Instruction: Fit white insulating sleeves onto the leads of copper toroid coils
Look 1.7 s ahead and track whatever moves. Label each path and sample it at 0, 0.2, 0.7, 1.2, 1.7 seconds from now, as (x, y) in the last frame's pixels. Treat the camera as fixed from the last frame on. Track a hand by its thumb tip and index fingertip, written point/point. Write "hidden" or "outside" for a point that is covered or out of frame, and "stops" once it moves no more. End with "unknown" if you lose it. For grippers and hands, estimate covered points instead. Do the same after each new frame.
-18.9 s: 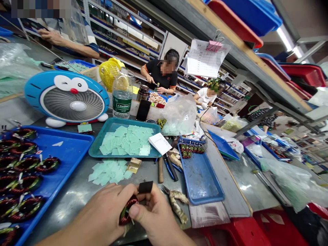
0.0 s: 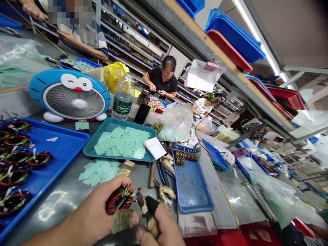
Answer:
copper toroid coil: (119, 201) (121, 204) (123, 201) (114, 199) (117, 213)
pliers with brown taped handles: (148, 215) (149, 216) (150, 215) (153, 204) (152, 212)
left hand: (137, 217)/(129, 203) (138, 219)/(129, 206) (140, 206)/(131, 203) (130, 219)/(122, 195) (130, 238)/(124, 218)
right hand: (134, 236)/(142, 200) (137, 239)/(137, 201) (150, 229)/(147, 217) (151, 213)/(147, 188) (155, 217)/(145, 197)

